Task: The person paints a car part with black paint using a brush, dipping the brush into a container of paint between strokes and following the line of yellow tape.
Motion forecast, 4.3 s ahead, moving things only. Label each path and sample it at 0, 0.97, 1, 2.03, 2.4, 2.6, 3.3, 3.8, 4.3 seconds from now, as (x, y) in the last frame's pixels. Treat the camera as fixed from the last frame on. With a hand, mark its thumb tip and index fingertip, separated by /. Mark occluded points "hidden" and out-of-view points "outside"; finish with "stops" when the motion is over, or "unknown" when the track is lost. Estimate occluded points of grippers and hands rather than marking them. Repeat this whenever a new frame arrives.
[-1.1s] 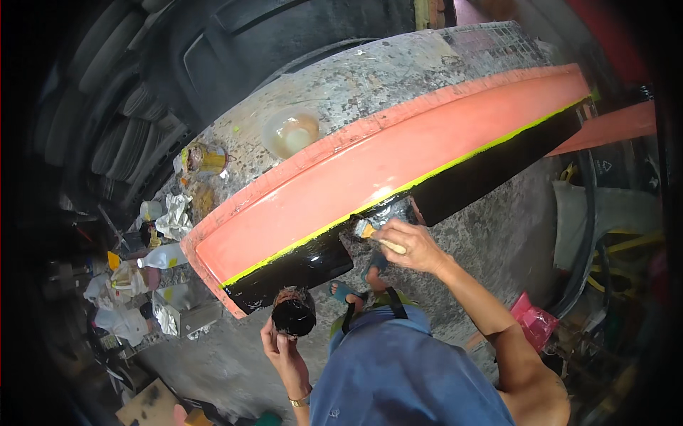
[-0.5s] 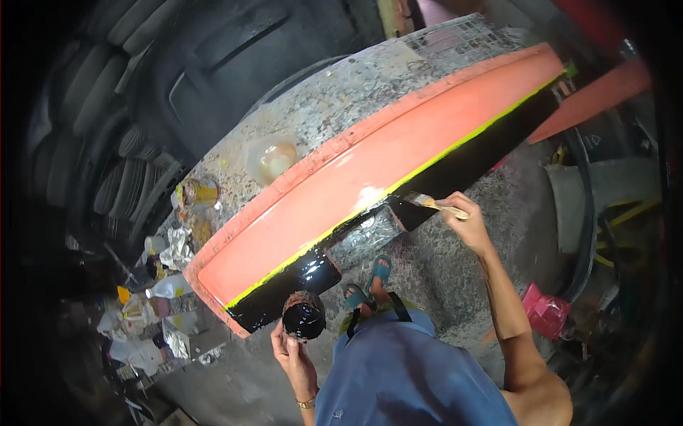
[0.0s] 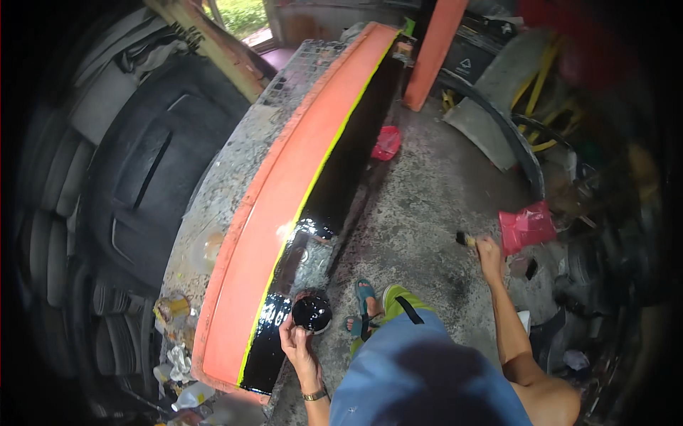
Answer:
wooden-handled paintbrush: (473, 242) (509, 252) (515, 253) (432, 60) (404, 61) (399, 63) (397, 59) (396, 59) (410, 40)
small container of black paint: (311, 312) (473, 148) (480, 143) (416, 76) (425, 86) (418, 81) (402, 78) (400, 76) (397, 68)
left hand: (300, 328)/(291, 317) (466, 152)/(450, 145) (472, 146)/(457, 138) (425, 78)/(411, 84) (434, 82)/(426, 94) (427, 76)/(418, 91) (409, 70)/(398, 88) (406, 68)/(397, 86) (403, 66)/(392, 77)
right hand: (479, 240)/(478, 241) (514, 250)/(518, 249) (518, 250)/(521, 249) (437, 63)/(432, 59) (412, 65)/(404, 59) (407, 68)/(399, 61) (398, 53)/(397, 58) (396, 54)/(396, 58) (410, 41)/(405, 41)

